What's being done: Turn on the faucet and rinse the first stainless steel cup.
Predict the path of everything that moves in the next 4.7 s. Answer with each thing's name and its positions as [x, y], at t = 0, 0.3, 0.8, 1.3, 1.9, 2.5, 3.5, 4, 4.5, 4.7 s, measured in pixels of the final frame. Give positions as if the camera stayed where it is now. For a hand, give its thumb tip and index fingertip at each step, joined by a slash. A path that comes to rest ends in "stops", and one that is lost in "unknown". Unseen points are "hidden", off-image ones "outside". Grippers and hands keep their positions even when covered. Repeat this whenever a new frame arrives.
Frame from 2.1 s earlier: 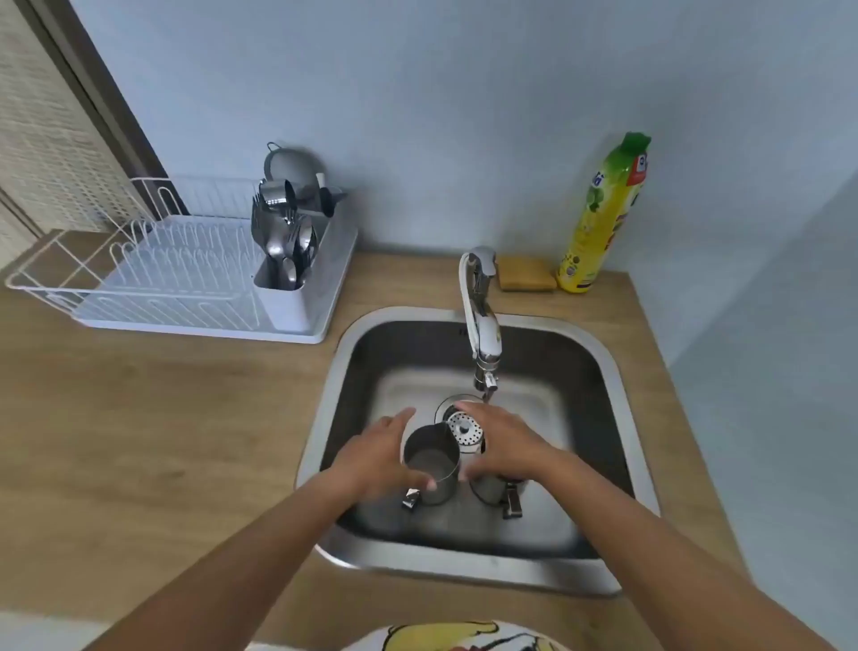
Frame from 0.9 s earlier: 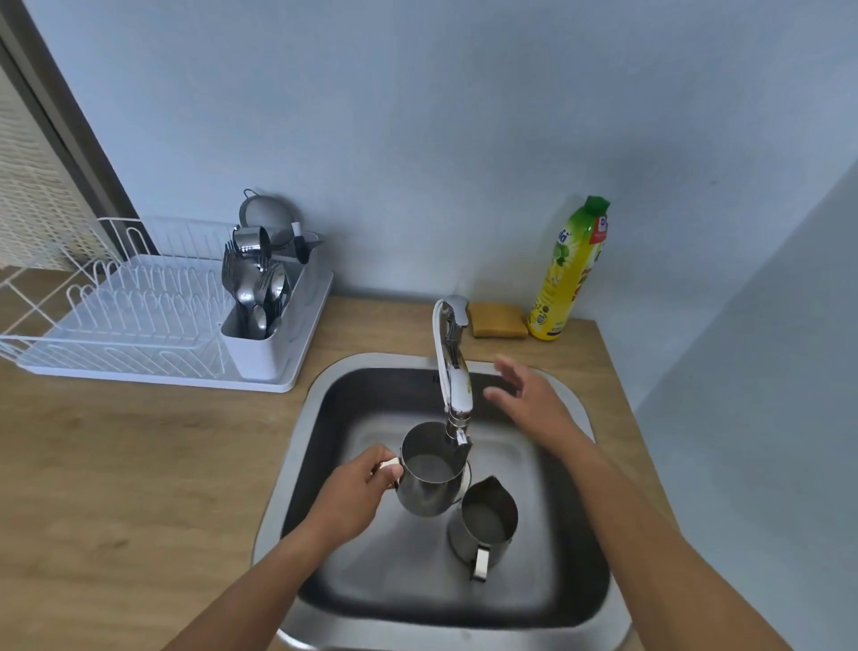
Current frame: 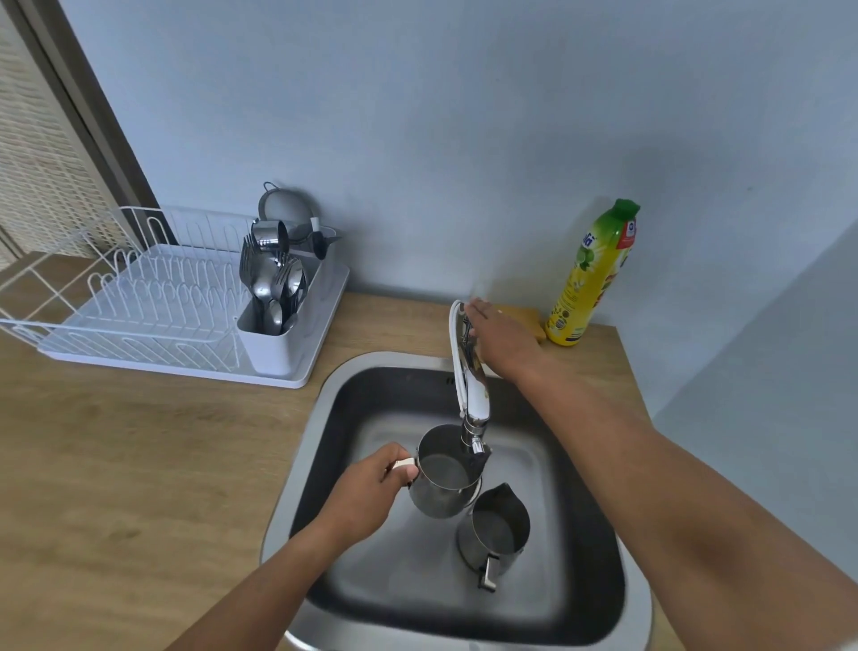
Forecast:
stainless steel pitcher cup: [446, 471] [448, 475] [448, 476] [449, 477] [450, 477] [451, 485] [486, 466] [456, 440] [436, 502] [466, 512]
stainless steel pitcher cup: [495, 530] [495, 530] [495, 530] [495, 530] [502, 516] [521, 453] [538, 444] stops
left hand: [411, 464]/[410, 474] [413, 468]/[412, 477] [413, 468]/[416, 477] [414, 471]/[415, 479] [413, 470]/[414, 482] [416, 476]/[417, 487] [453, 483]/[456, 483] [425, 443]/[429, 442] [403, 459]/[407, 476] [422, 480]/[426, 496]
right hand: [483, 329]/[468, 296] [488, 325]/[468, 294] [483, 316]/[467, 292] [516, 356]/[526, 322] [485, 530]/[521, 467] [533, 472]/[542, 413] [483, 499]/[498, 424] [449, 482]/[473, 418] [441, 517]/[461, 473] [456, 519]/[478, 467]

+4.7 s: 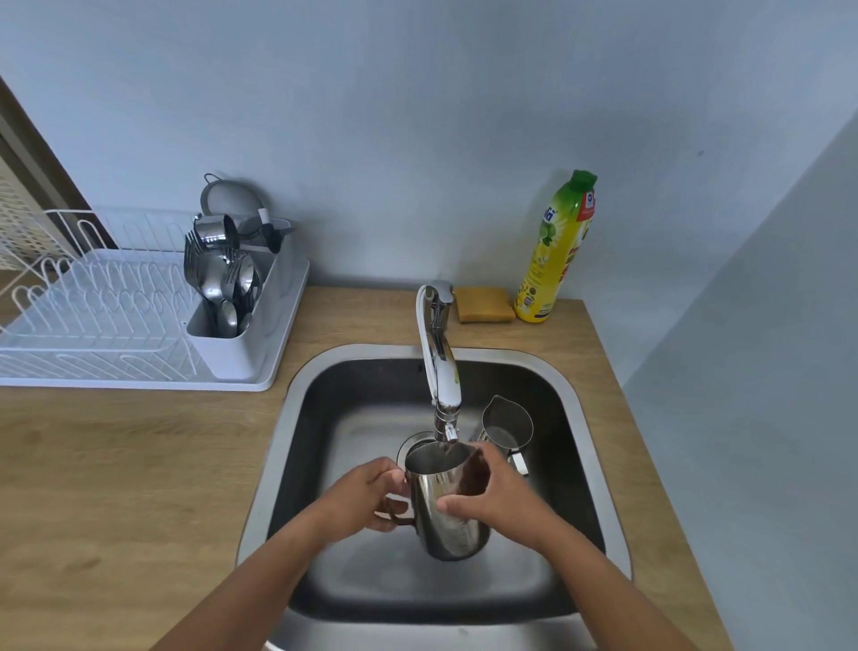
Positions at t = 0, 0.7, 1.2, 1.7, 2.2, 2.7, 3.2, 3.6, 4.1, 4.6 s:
stainless steel pitcher cup: [446, 499] [450, 429] [404, 460] [455, 481] [443, 480] [442, 475] [435, 483] [431, 484] [431, 485] [445, 492]
left hand: [399, 473]/[405, 488] [416, 437]/[416, 439] [382, 420]/[380, 433] [410, 461]/[415, 476] [409, 454]/[406, 466] [406, 462]/[403, 472] [394, 456]/[396, 470] [385, 451]/[387, 470] [388, 457]/[392, 482] [400, 463]/[405, 480]
right hand: [436, 507]/[456, 453] [446, 460]/[466, 396] [416, 482]/[431, 432] [443, 492]/[461, 425] [444, 495]/[457, 430] [443, 497]/[455, 435] [435, 489]/[451, 439] [430, 449]/[435, 453] [429, 433]/[440, 465] [419, 468]/[443, 438]

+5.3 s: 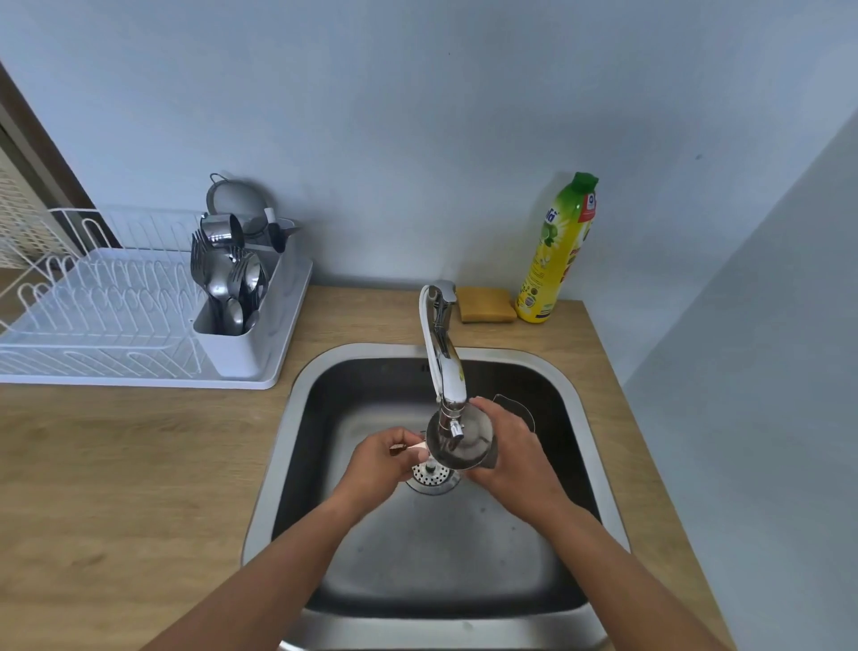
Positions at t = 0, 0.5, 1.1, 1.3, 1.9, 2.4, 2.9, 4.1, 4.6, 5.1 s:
stainless steel pitcher cup: [461, 436] [419, 435] [446, 491] [465, 472] [444, 421] [430, 479] [448, 482] [444, 477] [438, 490] [433, 481]
left hand: [424, 454]/[425, 453] [393, 427]/[393, 422] [401, 460]/[402, 476] [423, 464]/[423, 473] [409, 415]/[407, 405] [388, 439]/[388, 454] [410, 448]/[407, 464] [408, 451]/[402, 463] [396, 453]/[395, 467] [386, 445]/[386, 467]
right hand: [453, 471]/[469, 398] [418, 476]/[436, 419] [437, 494]/[459, 444] [451, 492]/[473, 423] [434, 461]/[462, 396] [427, 475]/[449, 429] [437, 483]/[454, 434] [438, 490]/[453, 426] [432, 473]/[450, 443] [425, 434]/[432, 443]

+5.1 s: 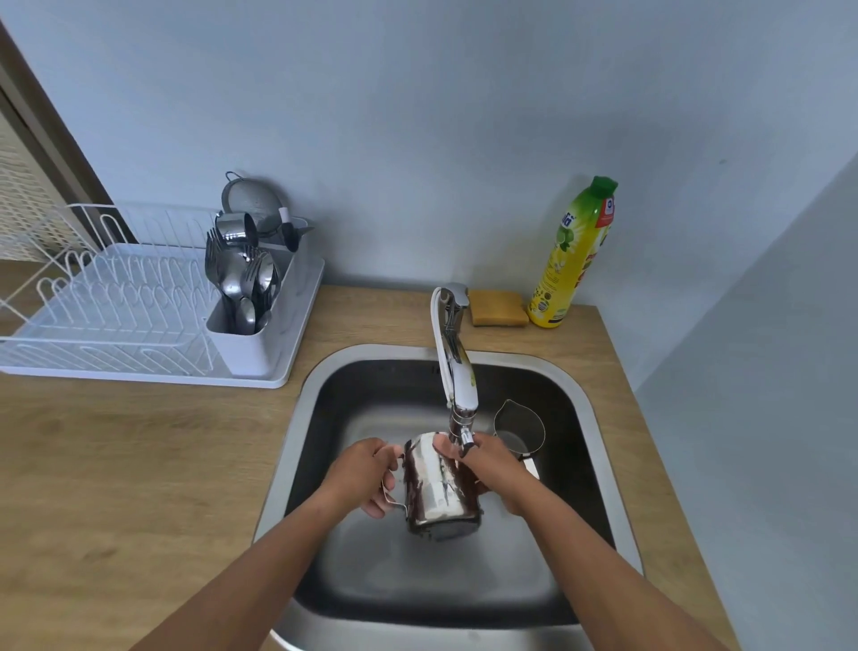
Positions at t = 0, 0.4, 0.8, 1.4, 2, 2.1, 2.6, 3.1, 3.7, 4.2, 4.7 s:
stainless steel pitcher cup: [441, 486] [445, 491] [448, 485] [470, 475] [456, 434] [449, 432] [409, 458] [457, 499] [473, 450] [434, 436] [446, 461]
left hand: [394, 449]/[394, 471] [400, 455]/[399, 477] [405, 455]/[401, 471] [432, 482]/[433, 487] [426, 457]/[416, 462] [421, 451]/[409, 458] [392, 430]/[390, 431] [413, 466]/[411, 483] [435, 454]/[433, 455] [407, 413]/[406, 415] [403, 460]/[400, 463]
right hand: [434, 439]/[441, 447] [427, 430]/[445, 461] [432, 449]/[446, 448] [455, 498]/[477, 414] [453, 470]/[475, 401] [444, 471]/[467, 404] [412, 498]/[435, 455] [441, 486]/[468, 449] [465, 484]/[483, 416] [433, 480]/[458, 416] [444, 491]/[457, 421]

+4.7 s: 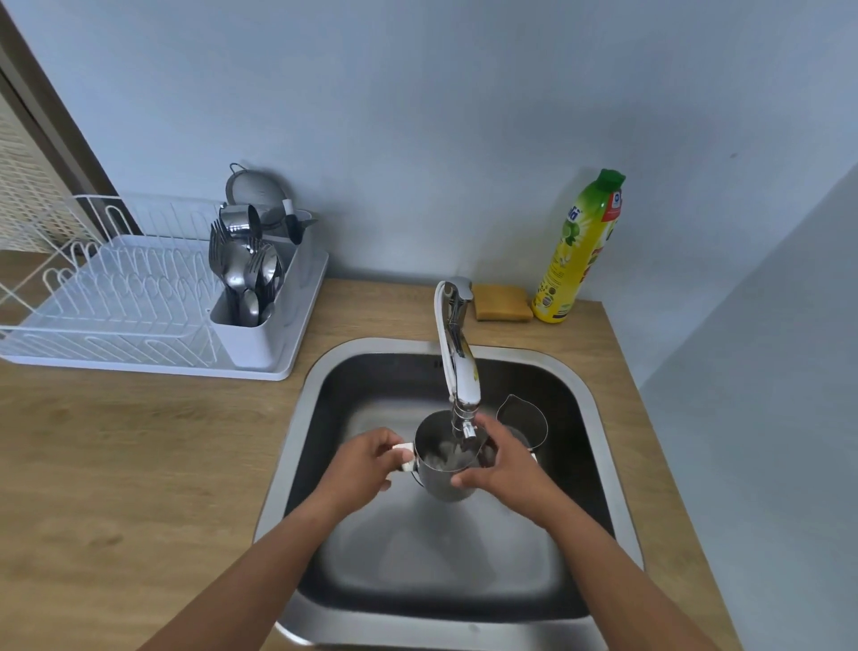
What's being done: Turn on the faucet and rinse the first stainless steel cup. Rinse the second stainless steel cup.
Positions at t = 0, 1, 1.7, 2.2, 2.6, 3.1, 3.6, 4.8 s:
stainless steel pitcher cup: [448, 455] [458, 479] [446, 483] [440, 476] [440, 481] [392, 418] [385, 419] [385, 416]
stainless steel pitcher cup: [521, 424] [521, 424] [521, 424] [521, 424] [521, 424] [515, 427] [513, 428] [454, 464]
left hand: [406, 453]/[402, 456] [417, 455]/[415, 465] [398, 449]/[402, 467] [403, 444]/[400, 465] [402, 449]/[399, 470] [368, 420]/[367, 432] [363, 438]/[357, 447] [447, 504]/[446, 432]
right hand: [446, 485]/[459, 415] [460, 478]/[468, 431] [444, 451]/[456, 453] [447, 424]/[455, 462] [456, 441]/[459, 471] [510, 436]/[533, 425] [516, 449]/[541, 443] [494, 464]/[490, 468]

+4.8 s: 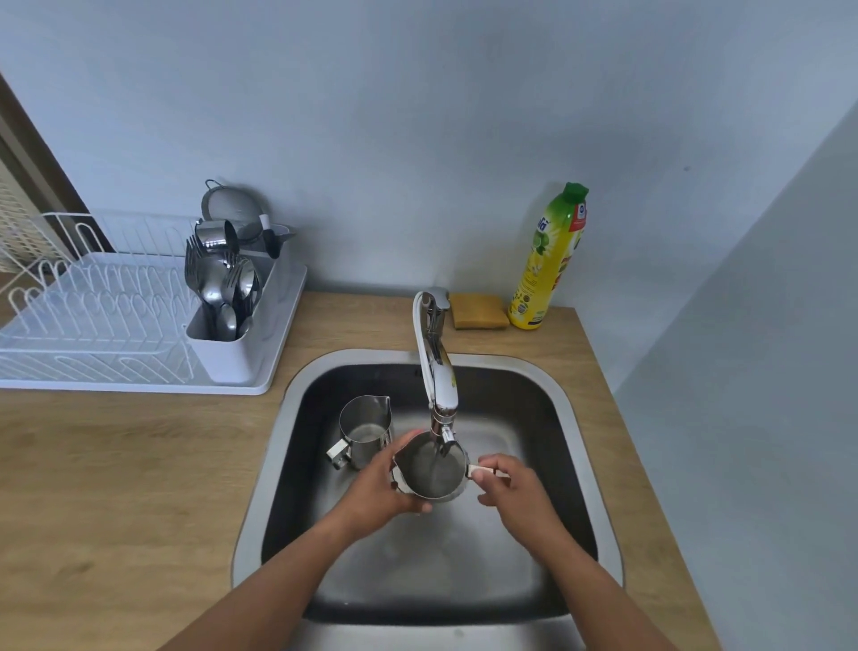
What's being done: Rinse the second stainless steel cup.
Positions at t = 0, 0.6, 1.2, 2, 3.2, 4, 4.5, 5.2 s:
stainless steel pitcher cup: [432, 466] [410, 474] [442, 524] [439, 438] [427, 473] [422, 512] [425, 506] [451, 460]
left hand: [429, 510]/[427, 439] [423, 491]/[406, 426] [432, 521]/[416, 496] [427, 468]/[428, 409] [425, 497]/[410, 444] [414, 459]/[408, 489] [417, 479]/[409, 481] [439, 502]/[432, 442]
right hand: [475, 469]/[471, 473] [457, 464]/[447, 473] [473, 470]/[473, 484] [479, 462]/[475, 461] [476, 464]/[467, 475] [465, 471]/[462, 497] [465, 468]/[461, 490] [483, 462]/[485, 475]

